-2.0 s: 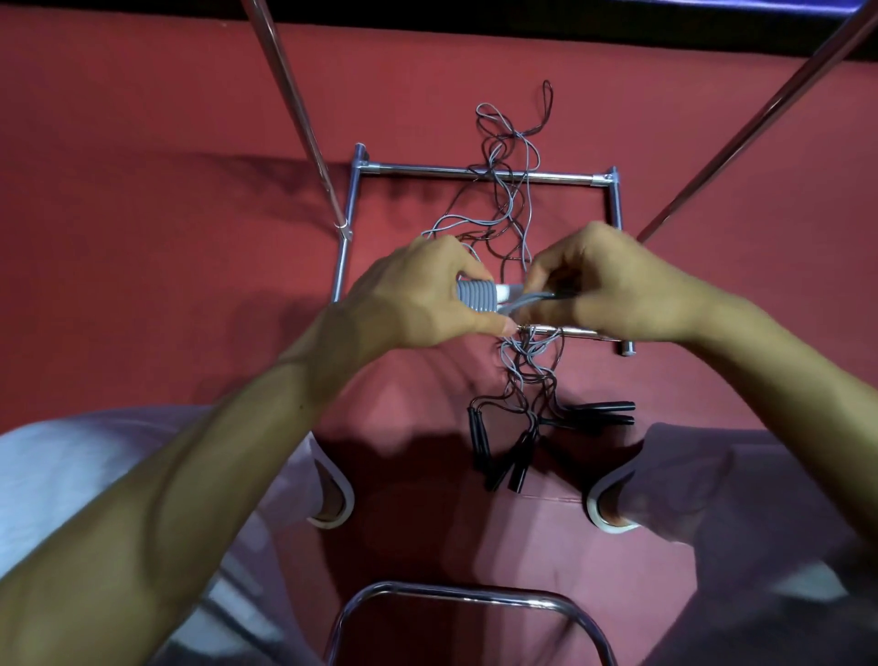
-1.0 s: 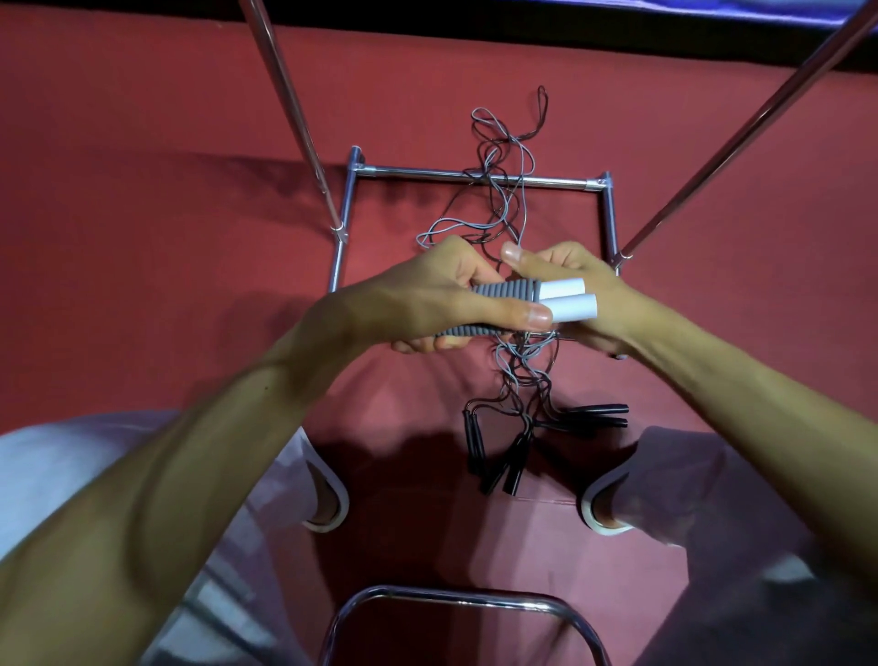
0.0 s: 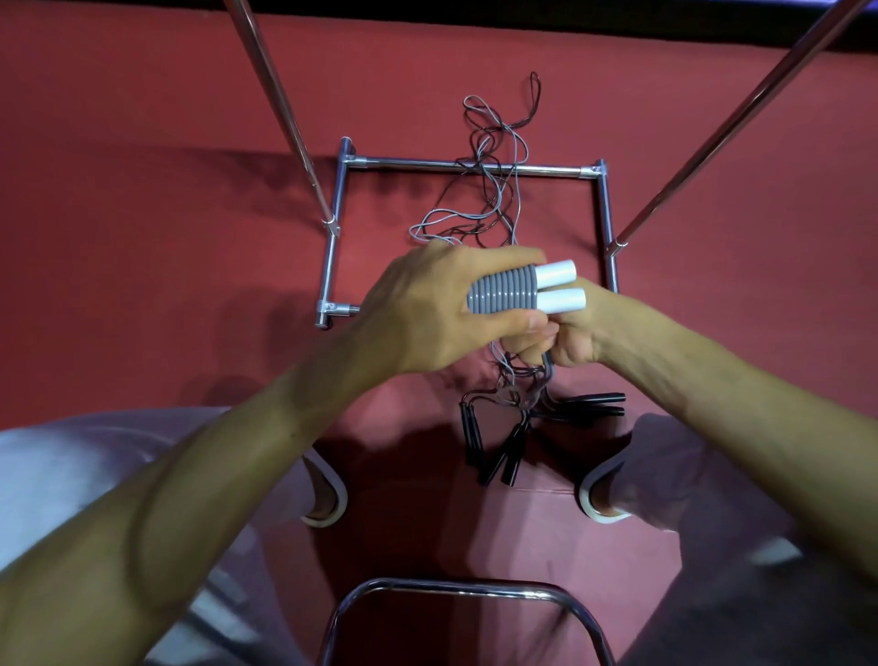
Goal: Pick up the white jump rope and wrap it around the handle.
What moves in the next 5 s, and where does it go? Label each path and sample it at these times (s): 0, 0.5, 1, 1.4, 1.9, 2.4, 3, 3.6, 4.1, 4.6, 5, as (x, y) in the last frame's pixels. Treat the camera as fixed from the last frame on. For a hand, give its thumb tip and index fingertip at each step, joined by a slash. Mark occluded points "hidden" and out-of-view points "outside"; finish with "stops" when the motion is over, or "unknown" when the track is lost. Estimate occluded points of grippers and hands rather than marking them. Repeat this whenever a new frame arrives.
white-handled jump rope: (498, 291) (435, 223) (425, 228) (425, 228) (428, 227) (449, 235) (465, 299) (462, 352) (480, 269) (482, 288) (488, 281)
left hand: (546, 313)/(545, 250) (479, 213)/(471, 218) (468, 180)/(448, 229) (468, 177)/(450, 229) (467, 175)/(452, 223) (493, 240)/(458, 250) (513, 318)/(444, 308) (527, 350)/(452, 359) (537, 281)/(515, 311) (528, 315)/(509, 204) (524, 304)/(528, 260)
right hand: (501, 310)/(503, 306) (512, 229)/(533, 256) (528, 230)/(538, 249) (527, 223)/(550, 240) (527, 227)/(542, 264) (522, 234)/(541, 274) (492, 293)/(518, 325) (518, 313)/(519, 309) (502, 271)/(543, 302) (522, 316)/(511, 308) (522, 302)/(518, 301)

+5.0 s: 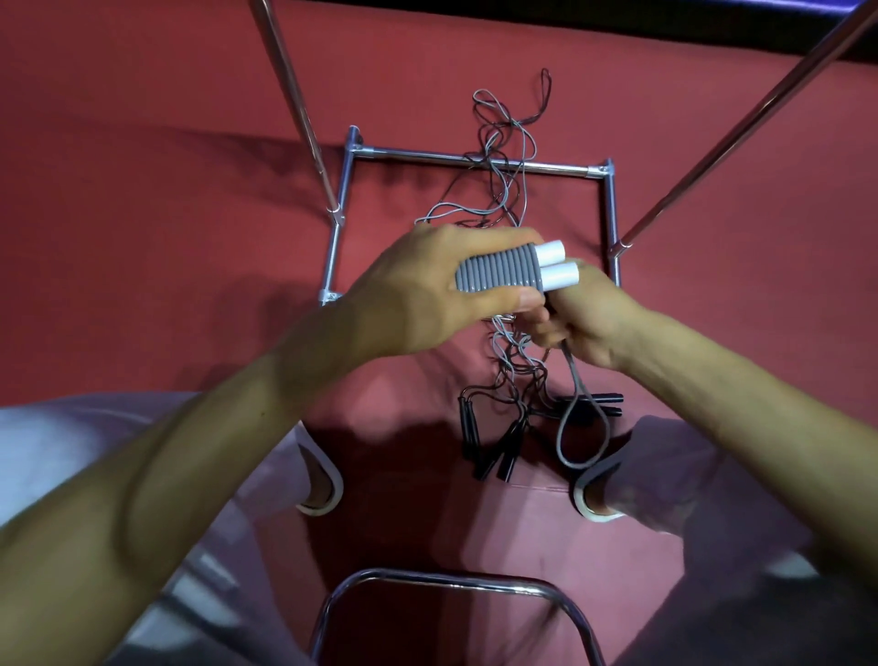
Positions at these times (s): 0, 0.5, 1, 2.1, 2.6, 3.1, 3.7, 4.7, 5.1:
white-handled jump rope: (495, 271) (425, 212) (437, 231) (466, 240) (471, 310) (438, 341) (467, 300) (513, 277) (472, 230)
left hand: (531, 294)/(537, 251) (455, 166)/(464, 208) (477, 187)/(463, 231) (506, 250)/(484, 210) (488, 325)/(459, 309) (481, 337)/(433, 348) (509, 287)/(498, 321) (539, 299)/(551, 230) (500, 200)/(509, 198)
right hand: (527, 294)/(523, 292) (528, 226)/(531, 224) (534, 240)/(533, 276) (517, 254)/(540, 286) (503, 348)/(512, 331) (499, 339)/(498, 332) (543, 260)/(561, 275) (528, 297)/(528, 291) (523, 243)/(535, 234)

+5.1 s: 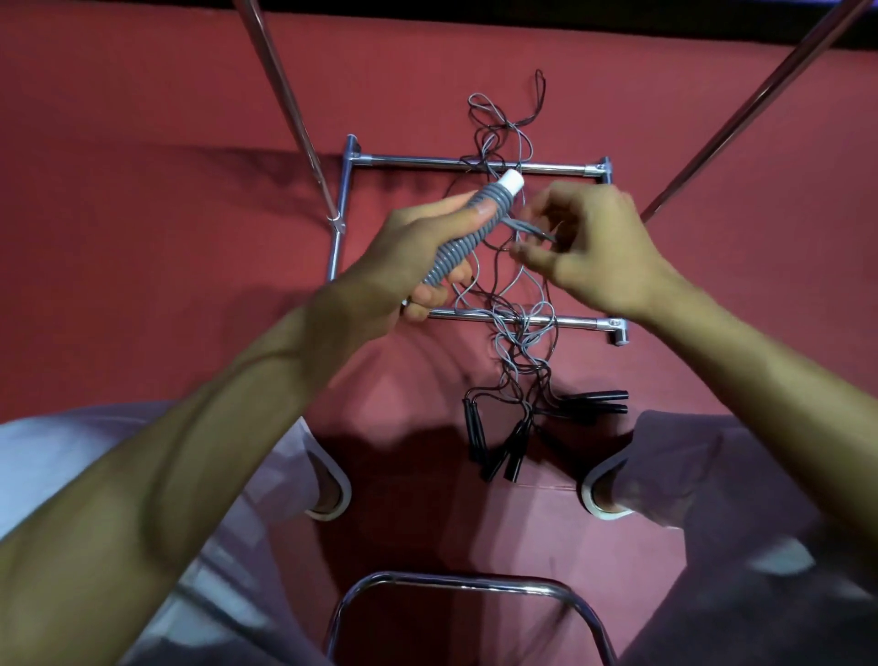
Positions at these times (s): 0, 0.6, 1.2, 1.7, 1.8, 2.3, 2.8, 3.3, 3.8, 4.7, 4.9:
white-handled jump rope: (466, 236) (474, 226) (469, 230) (453, 233) (448, 235) (444, 237) (440, 224) (447, 213) (447, 223) (454, 239) (452, 250)
left hand: (492, 205)/(501, 203) (498, 230)/(509, 198) (484, 210)/(497, 213) (468, 193)/(484, 233) (461, 190)/(479, 252) (455, 191)/(499, 243) (451, 177)/(485, 209) (458, 170)/(480, 196) (449, 171)/(465, 227) (479, 195)/(489, 219) (474, 210)/(481, 227)
right hand: (518, 247)/(529, 237) (537, 222)/(529, 244) (507, 191)/(495, 237) (479, 216)/(482, 254) (470, 229)/(469, 269) (457, 233)/(472, 293) (458, 224)/(509, 176) (541, 183)/(520, 139) (446, 265)/(449, 227) (463, 210)/(483, 231) (442, 222)/(470, 248)

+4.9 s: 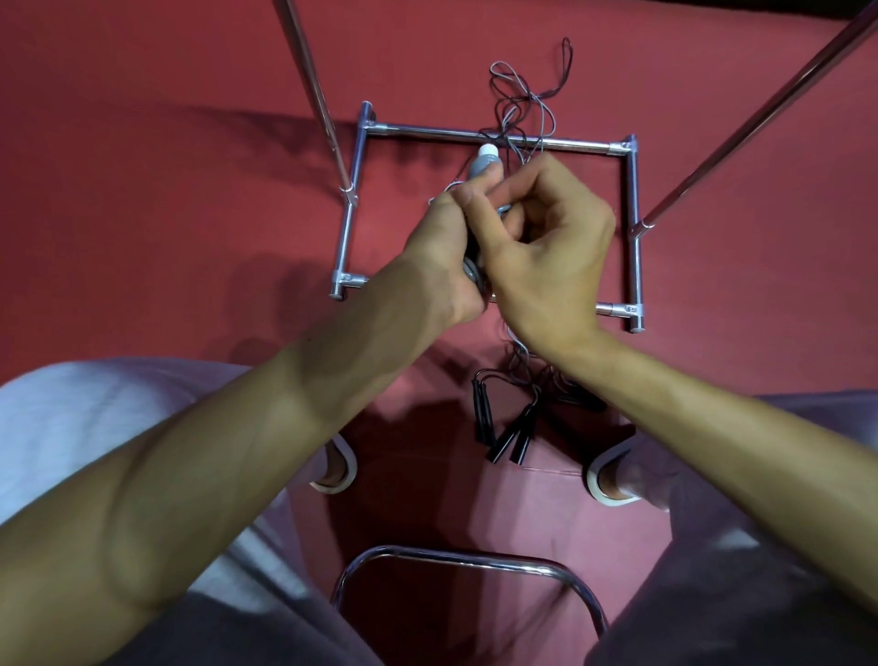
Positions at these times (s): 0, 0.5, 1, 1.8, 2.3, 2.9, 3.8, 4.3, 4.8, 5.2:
white-handled jump rope: (477, 220) (459, 235) (467, 241) (467, 251) (466, 248) (461, 230) (486, 283) (492, 269) (500, 271) (507, 278)
left hand: (502, 178)/(509, 196) (476, 178)/(473, 238) (484, 186)/(491, 227) (488, 222)/(473, 222) (487, 233)/(471, 238) (489, 220)/(488, 229) (498, 240)/(482, 214) (585, 275)/(557, 273) (514, 296)/(496, 264) (539, 304)/(504, 288)
right hand: (470, 188)/(498, 217) (461, 292)/(459, 231) (474, 275)/(460, 246) (493, 266)/(468, 241) (470, 278)/(460, 250) (477, 304)/(465, 282) (505, 290)/(557, 259) (548, 218)/(554, 238) (543, 235)/(561, 266) (558, 249)/(597, 270)

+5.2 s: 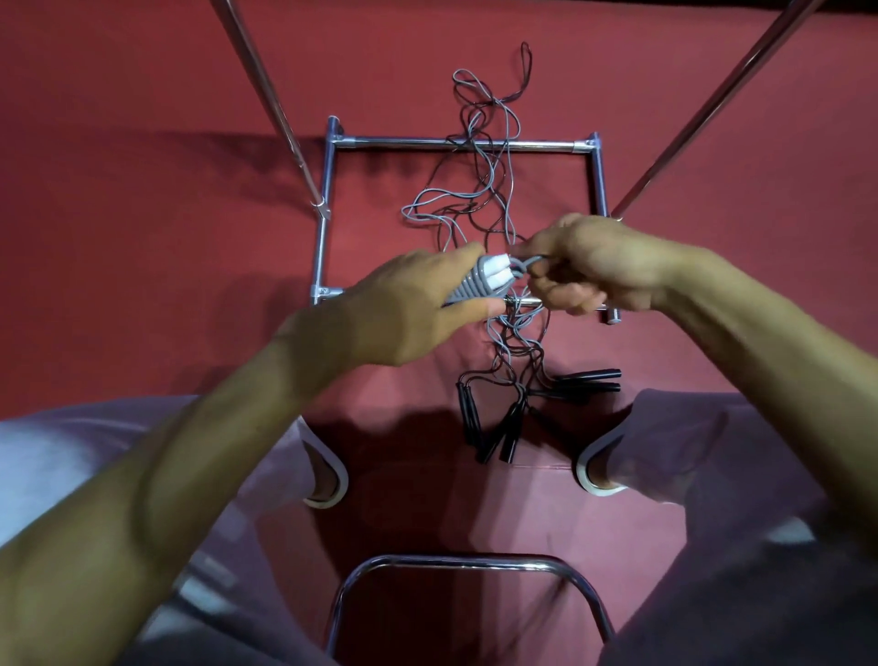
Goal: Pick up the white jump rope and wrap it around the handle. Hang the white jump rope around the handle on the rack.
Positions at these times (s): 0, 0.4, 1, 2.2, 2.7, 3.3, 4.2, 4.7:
white-handled jump rope: (471, 283) (429, 317) (429, 313) (437, 278) (422, 282) (488, 223) hidden hidden
left hand: (502, 306)/(467, 292) (497, 285)/(480, 304) (493, 248)/(479, 304) (512, 286)/(415, 334) (484, 299)/(411, 333) (515, 157)/(497, 165) unknown
right hand: (519, 251)/(554, 269) (509, 237)/(578, 278) (514, 235)/(510, 261) (501, 280)/(541, 319) (522, 276)/(567, 309) (545, 109)/(550, 99) unknown

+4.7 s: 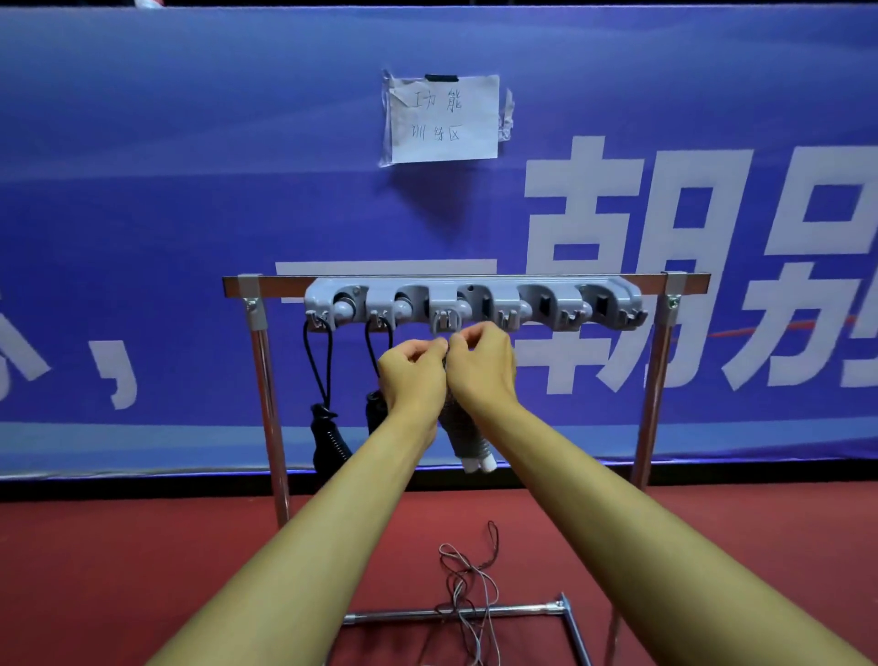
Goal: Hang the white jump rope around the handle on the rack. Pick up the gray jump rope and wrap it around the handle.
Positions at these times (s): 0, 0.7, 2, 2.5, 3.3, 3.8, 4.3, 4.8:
white-handled jump rope: (464, 433) (445, 378) hidden hidden hidden hidden hidden hidden
left hand: (439, 344)/(447, 354) (456, 493)/(426, 464) outside unknown
right hand: (459, 335)/(457, 344) (475, 471)/(496, 451) outside outside outside outside outside outside

